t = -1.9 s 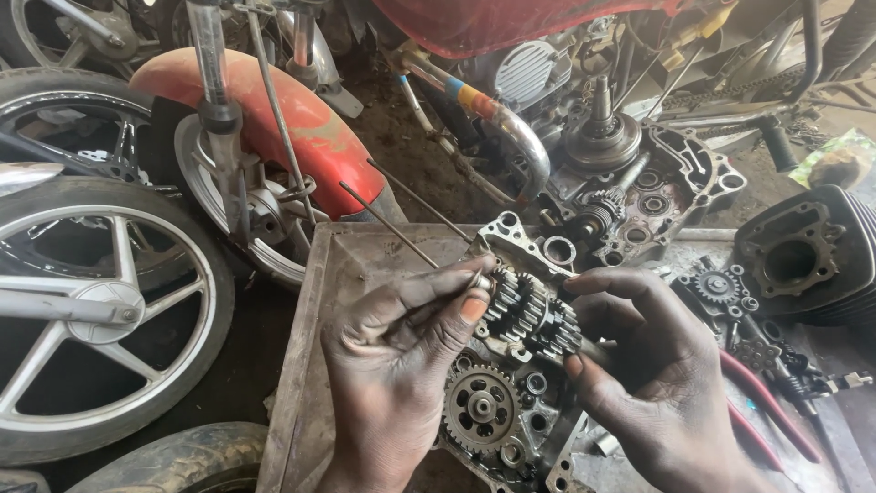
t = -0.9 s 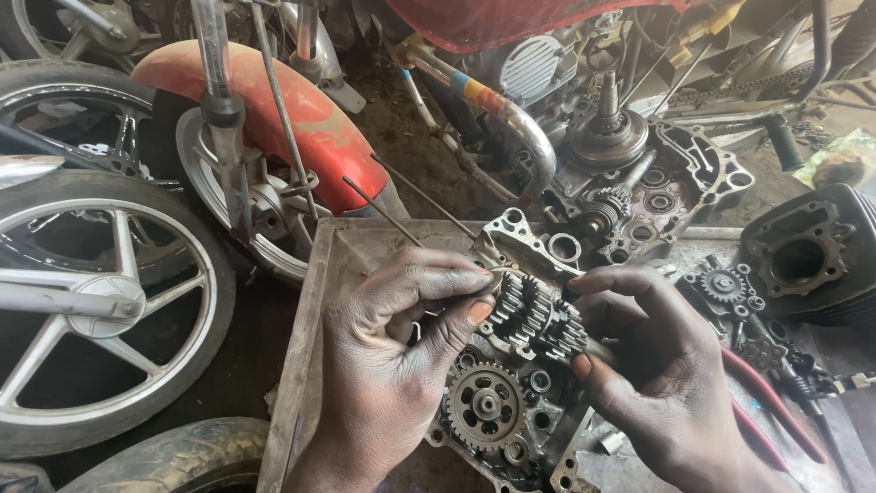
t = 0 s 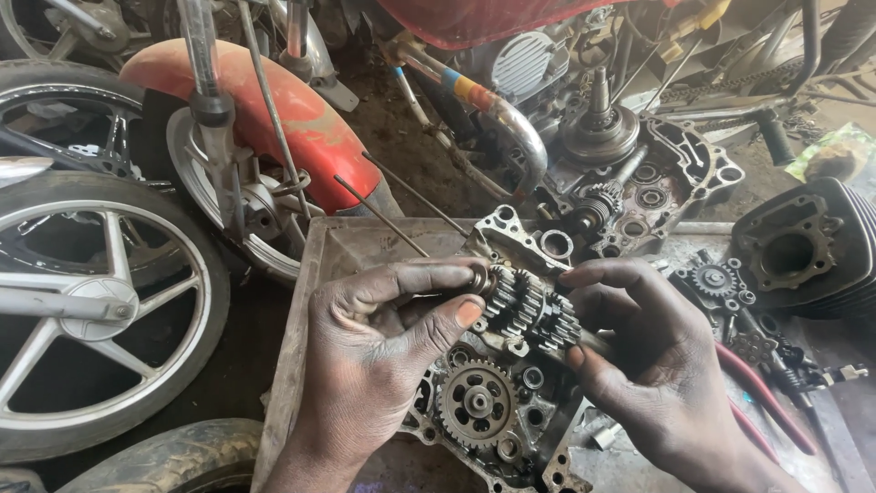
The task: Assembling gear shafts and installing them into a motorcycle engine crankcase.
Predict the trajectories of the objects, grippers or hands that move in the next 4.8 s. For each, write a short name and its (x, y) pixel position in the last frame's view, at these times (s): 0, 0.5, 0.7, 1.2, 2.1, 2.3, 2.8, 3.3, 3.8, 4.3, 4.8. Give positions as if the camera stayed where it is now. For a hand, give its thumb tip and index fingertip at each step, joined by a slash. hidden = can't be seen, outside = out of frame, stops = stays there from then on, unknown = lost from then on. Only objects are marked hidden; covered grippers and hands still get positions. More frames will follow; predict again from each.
steel transmission shaft with gears: (539, 314) (539, 313) (538, 314) (539, 316) (552, 321) (549, 314) (546, 324) (543, 325) (521, 301) (480, 304) (484, 318)
small dark steel gear: (500, 293) (497, 294) (496, 296) (495, 302) (506, 311) (500, 300) (497, 311) (493, 315) hidden hidden hidden
left hand: (478, 307)/(473, 275) (465, 294)/(471, 273) (471, 298)/(474, 279) (472, 306)/(479, 280) (484, 316)/(488, 298) (484, 312)/(480, 284) (480, 322)/(482, 287) (481, 325)/(484, 295) (472, 320)/(470, 297) (436, 296)/(405, 351) (423, 249)/(450, 285)
right hand: (563, 349)/(566, 288) (563, 349)/(565, 288) (564, 349)/(564, 287) (570, 346)/(554, 284) (601, 348)/(554, 301) (587, 343)/(550, 290) (588, 348)/(551, 296) (579, 350)/(544, 296) (578, 314)/(576, 296) (506, 299)/(523, 297) (503, 300)/(520, 309)

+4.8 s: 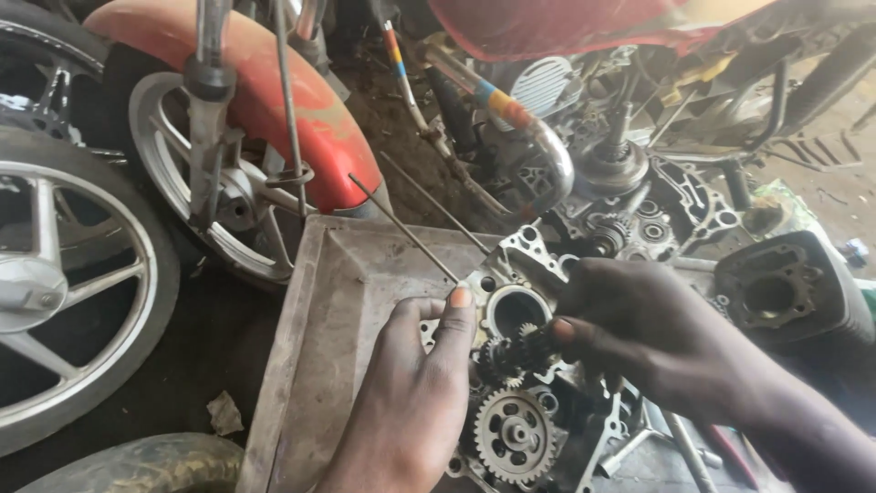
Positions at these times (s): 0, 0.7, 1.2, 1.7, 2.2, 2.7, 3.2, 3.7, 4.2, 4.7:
steel transmission shaft with gears: (527, 351) (502, 355) (479, 380) (490, 378) (529, 359) (557, 352) (525, 365) (453, 393) (566, 360) (526, 341)
left hand: (487, 278)/(496, 314) (525, 320)/(526, 351) (361, 256)/(391, 316) (339, 240)/(370, 298) (356, 250)/(384, 303) (371, 268)/(395, 295) (378, 269)/(402, 292) (377, 325)/(377, 342) (470, 310)/(475, 316) (480, 305)/(523, 297)
right hand: (554, 335)/(561, 343) (527, 342)/(536, 350) (495, 372)/(539, 385) (603, 366)/(632, 367) (705, 334)/(713, 332) (664, 373)/(661, 368) unknown

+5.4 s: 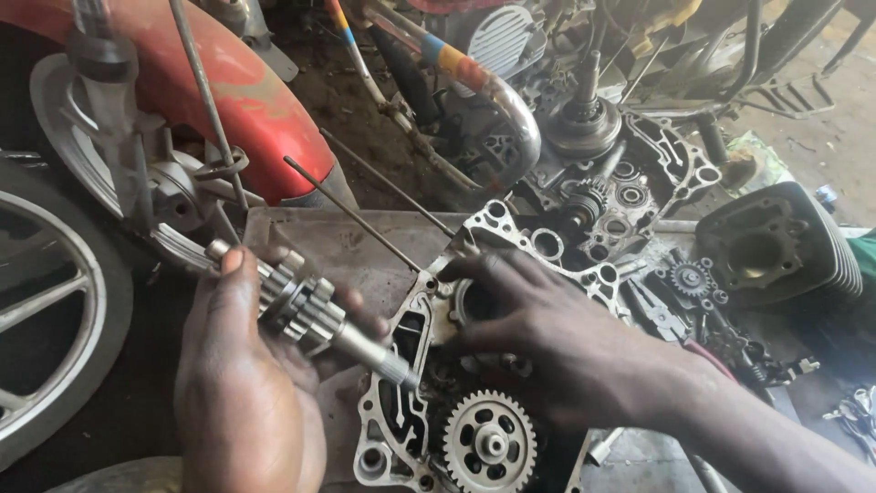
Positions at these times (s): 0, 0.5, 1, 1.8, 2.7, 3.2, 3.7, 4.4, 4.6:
steel transmission shaft with gears: (312, 315) (323, 318) (369, 327) (490, 383) (511, 381) (507, 388) (346, 301) (374, 311) (373, 310)
small dark steel gear: hidden hidden (495, 300) (547, 361) (568, 367) (544, 370) (377, 268) (403, 279) (401, 277)
left hand: (252, 212)/(331, 219) (302, 208)/(351, 234) (374, 251)/(391, 281) (546, 413)/(527, 336) (580, 435)/(534, 302) (572, 423)/(554, 314) (405, 287)/(399, 238) (427, 295)/(421, 244) (427, 295)/(421, 246)
right hand: (477, 356)/(452, 333) (472, 358)/(447, 336) (535, 291)/(485, 290) (573, 341)/(558, 329) (586, 410)/(538, 322) (575, 410)/(548, 330) (506, 417)/(421, 387) (468, 408)/(429, 376) (476, 433)/(435, 375)

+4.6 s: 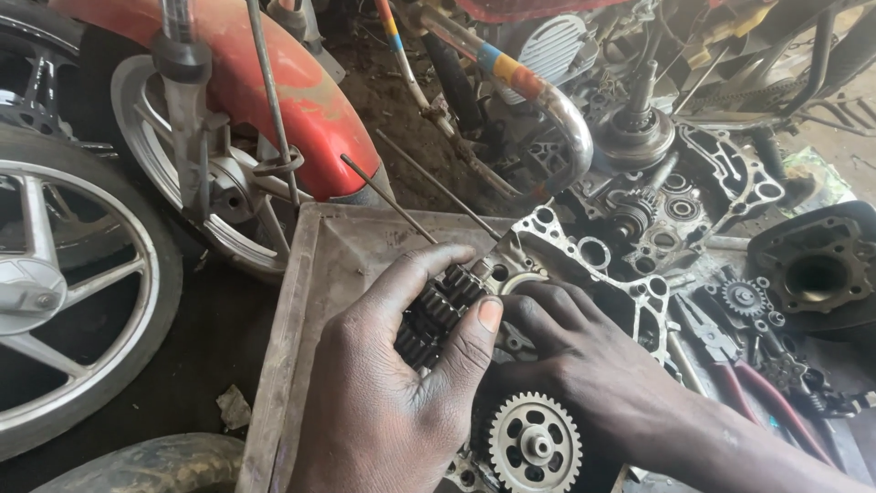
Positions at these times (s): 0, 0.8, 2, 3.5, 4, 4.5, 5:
steel transmission shaft with gears: (433, 315) (445, 321) (453, 324) (560, 413) (561, 422) (561, 422) (556, 415)
small dark steel gear: (461, 285) (474, 296) (480, 300) (599, 403) stops
left hand: (488, 304)/(480, 255) (501, 315)/(489, 273) (506, 318)/(496, 270) (628, 451)/(609, 358) (610, 436)/(611, 378) (622, 441)/(611, 371) (634, 464)/(602, 373)
right hand: (515, 444)/(475, 383) (552, 413)/(484, 358) (506, 371)/(497, 375) (631, 417)/(611, 390) (640, 434)/(606, 384) (650, 436)/(633, 384) (643, 437)/(653, 376)

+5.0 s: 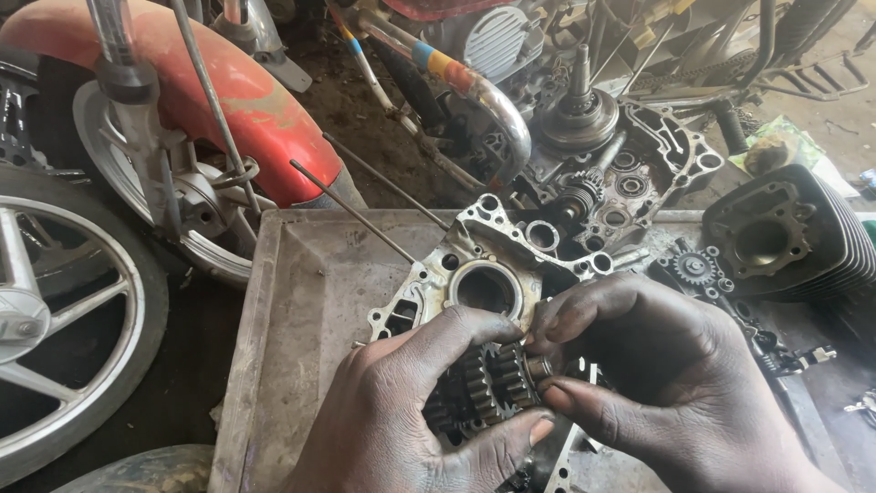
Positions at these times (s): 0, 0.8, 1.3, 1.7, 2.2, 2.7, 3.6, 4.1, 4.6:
steel transmission shaft with gears: (478, 386) (478, 385) (480, 390) (482, 395) (401, 340) (352, 309) (386, 315) (394, 322) (404, 319)
small dark steel gear: (515, 375) (516, 376) (520, 381) (521, 387) (428, 321) (376, 285) (412, 291) (420, 297) (430, 299)
left hand: (545, 424)/(522, 344) (553, 433)/(519, 342) (556, 438)/(526, 340) (557, 436)/(542, 346) (455, 330)/(467, 310) (380, 276)/(401, 277) (428, 284)/(441, 284) (440, 295)/(448, 285) (449, 299)/(458, 291)
right hand: (553, 398)/(561, 341) (547, 399)/(532, 369) (542, 399)/(531, 372) (555, 411)/(537, 377) (526, 363)/(498, 340) (487, 470)/(427, 370) (471, 388)/(440, 357) (465, 378)/(442, 354) (497, 375)/(464, 360)

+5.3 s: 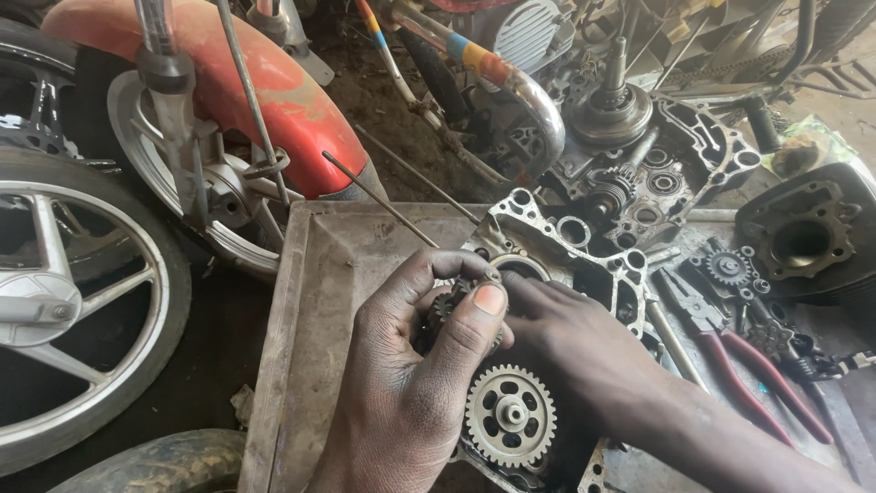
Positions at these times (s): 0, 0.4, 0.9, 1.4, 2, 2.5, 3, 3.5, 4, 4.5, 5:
steel transmission shaft with gears: (443, 312) (475, 349) (480, 357) (478, 365) (492, 381) (496, 383) (499, 378) (486, 376) (487, 377) (501, 381) (504, 383)
thin metal washer: hidden (561, 317) (554, 333) (557, 350) hidden hidden hidden hidden hidden hidden hidden
left hand: (492, 293)/(497, 287) (524, 321)/(546, 334) (544, 334)/(557, 327) (544, 340)/(558, 345) (559, 354)/(563, 383) (554, 357)/(541, 388) (547, 362)/(542, 345) (542, 346)/(539, 349) (548, 350)/(543, 352) (567, 361)/(556, 362) (570, 365)/(574, 352)
right hand: (494, 348)/(464, 312) (586, 320)/(578, 316) (566, 362)/(557, 360) (571, 397)/(570, 388) (598, 429)/(566, 370) (578, 437)/(551, 387) (570, 421)/(559, 386) (576, 422)/(568, 355) (602, 421)/(560, 365) (600, 418)/(574, 385) (592, 420)/(563, 391)

